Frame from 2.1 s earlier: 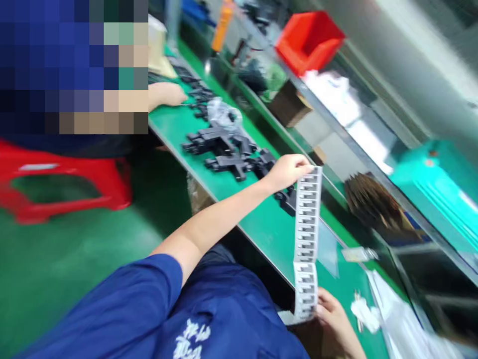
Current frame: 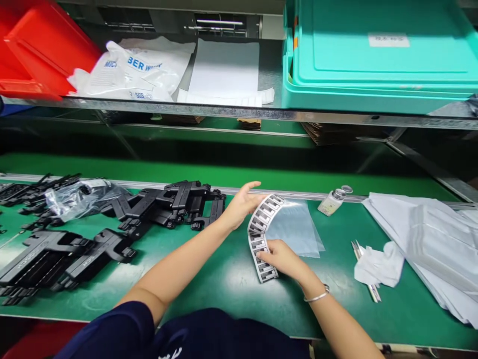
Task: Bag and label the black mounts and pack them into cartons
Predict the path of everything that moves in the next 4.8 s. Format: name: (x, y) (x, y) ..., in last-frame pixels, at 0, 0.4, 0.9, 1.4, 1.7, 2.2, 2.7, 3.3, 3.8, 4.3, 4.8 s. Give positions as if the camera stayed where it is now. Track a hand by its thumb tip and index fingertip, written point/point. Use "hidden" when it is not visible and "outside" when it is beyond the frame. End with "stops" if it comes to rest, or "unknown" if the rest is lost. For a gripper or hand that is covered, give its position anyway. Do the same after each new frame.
strip of barcode labels: (258, 231) (256, 233) (260, 239) (265, 244) (265, 247) (265, 244) (267, 238) (268, 229) (268, 225) (263, 222) (263, 222)
left hand: (266, 197)/(262, 186) (270, 222)/(255, 185) (267, 208)/(256, 221) (270, 212)/(259, 226) (272, 215)/(261, 228) (273, 215)/(269, 218) (272, 217)/(266, 219) (269, 221)/(265, 219) (270, 224)/(270, 218) (268, 213)/(266, 206) (265, 214)/(263, 212)
right hand: (259, 255)/(263, 261) (281, 210)/(275, 208) (281, 208)/(280, 217) (290, 208)/(283, 211) (292, 208)/(285, 213) (290, 208)/(288, 215) (287, 209)/(287, 217) (280, 214)/(281, 222) (277, 216)/(282, 223) (272, 222)/(273, 228) (271, 221)/(272, 227)

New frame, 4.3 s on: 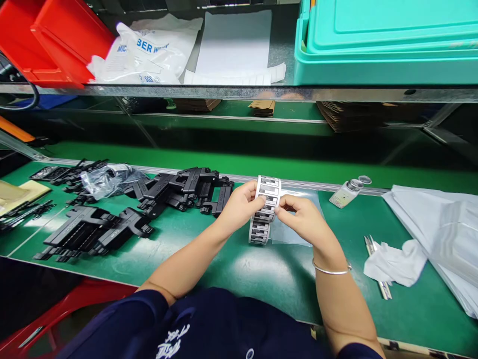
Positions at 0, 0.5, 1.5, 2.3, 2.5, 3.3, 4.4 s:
left hand: (271, 199)/(269, 192) (267, 200)/(266, 198) (269, 207)/(264, 208) (265, 207)/(259, 206) (265, 199)/(258, 199) (269, 207)/(262, 207) (266, 205)/(261, 205)
right hand: (275, 209)/(276, 215) (274, 207)/(275, 213) (279, 203)/(285, 211) (279, 200)/(282, 210) (274, 207)/(278, 213) (279, 203)/(282, 209) (278, 202)/(280, 208)

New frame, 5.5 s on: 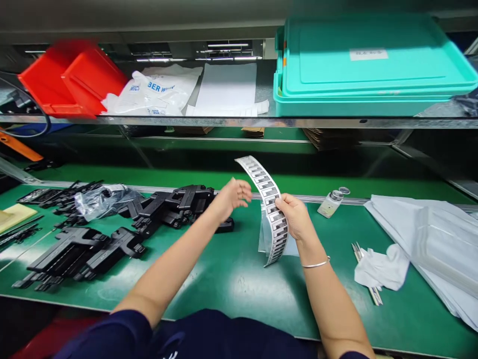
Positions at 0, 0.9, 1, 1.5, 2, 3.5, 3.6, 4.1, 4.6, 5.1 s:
strip of barcode labels: (275, 207) (298, 224) (299, 230) (299, 238) (332, 250) (337, 257) stops
few loose clear plastic bags: (284, 233) (284, 233) (284, 233) (284, 233) (286, 228) (282, 252) stops
tied bundle of plastic bags: (447, 245) (447, 245) (447, 245) (447, 245) (447, 245) (447, 245) (447, 245) (447, 245) outside outside
left hand: (241, 174)/(249, 186) (296, 222)/(301, 211) (297, 219)/(301, 215) (307, 221)/(303, 225) (311, 223)/(313, 207) (282, 250)/(290, 240) (281, 247)/(287, 238) (281, 248)/(284, 243) (353, 247)/(356, 244) (438, 250)/(446, 251)
right hand: (273, 198)/(276, 204) (307, 221)/(304, 224) (309, 220)/(306, 225) (314, 219)/(315, 223) (335, 259)/(334, 257) (387, 250)/(377, 247) (429, 257)/(426, 248) (450, 263)/(440, 258) (457, 253)/(454, 253) outside/(469, 275)

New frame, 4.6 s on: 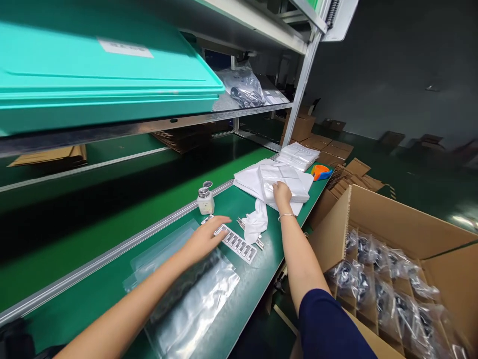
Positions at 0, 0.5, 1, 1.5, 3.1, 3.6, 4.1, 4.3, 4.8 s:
few loose clear plastic bags: (187, 294) (187, 294) (187, 294) (187, 294) (187, 294) (199, 286) outside outside outside
tied bundle of plastic bags: (283, 182) (285, 181) (285, 180) (286, 180) hidden hidden outside outside outside
left hand: (226, 230)/(231, 224) (269, 190)/(272, 188) (274, 186)/(271, 190) (268, 176)/(267, 180) (167, 243)/(169, 232) (167, 258)/(168, 261) unknown
right hand: (274, 186)/(275, 186) (289, 191)/(282, 193) (292, 193)/(286, 195) (279, 184)/(278, 190) unknown

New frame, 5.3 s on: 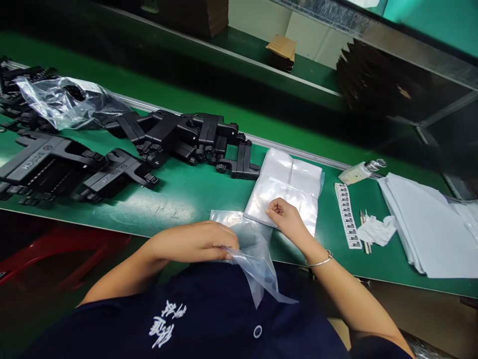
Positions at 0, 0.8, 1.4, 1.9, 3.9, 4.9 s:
few loose clear plastic bags: (248, 255) (263, 258) (308, 180) (302, 183) (310, 174) (310, 174)
tied bundle of plastic bags: (287, 192) (286, 192) (304, 176) stops
open cardboard carton with dividers: (407, 334) (407, 334) (407, 334) (407, 334) (407, 334) outside
left hand: (235, 255)/(228, 267) (247, 248)/(239, 259) (324, 154)/(316, 153) (304, 169)/(309, 149) unknown
right hand: (267, 211)/(268, 212) (264, 229)/(258, 210) (297, 209)/(290, 197) (320, 200)/(317, 184) (345, 355)/(346, 328) outside

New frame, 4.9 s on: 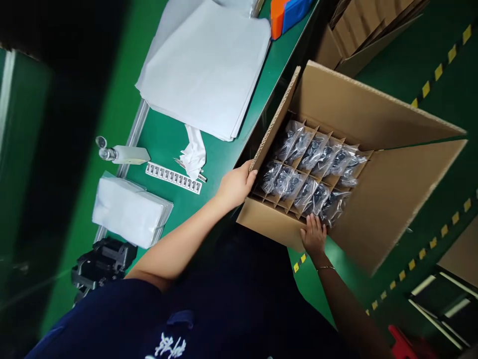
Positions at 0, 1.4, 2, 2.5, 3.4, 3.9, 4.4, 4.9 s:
open cardboard carton with dividers: (317, 172) (333, 199) (337, 195) (326, 202) (333, 194) (339, 187) (350, 173) (348, 155)
right hand: (303, 229)/(307, 216) (281, 227)/(292, 213) (304, 220)/(310, 212) (247, 213)/(253, 197) (290, 229)/(300, 215) (310, 210)/(317, 198) (313, 192)/(316, 181) (285, 180)/(289, 167)

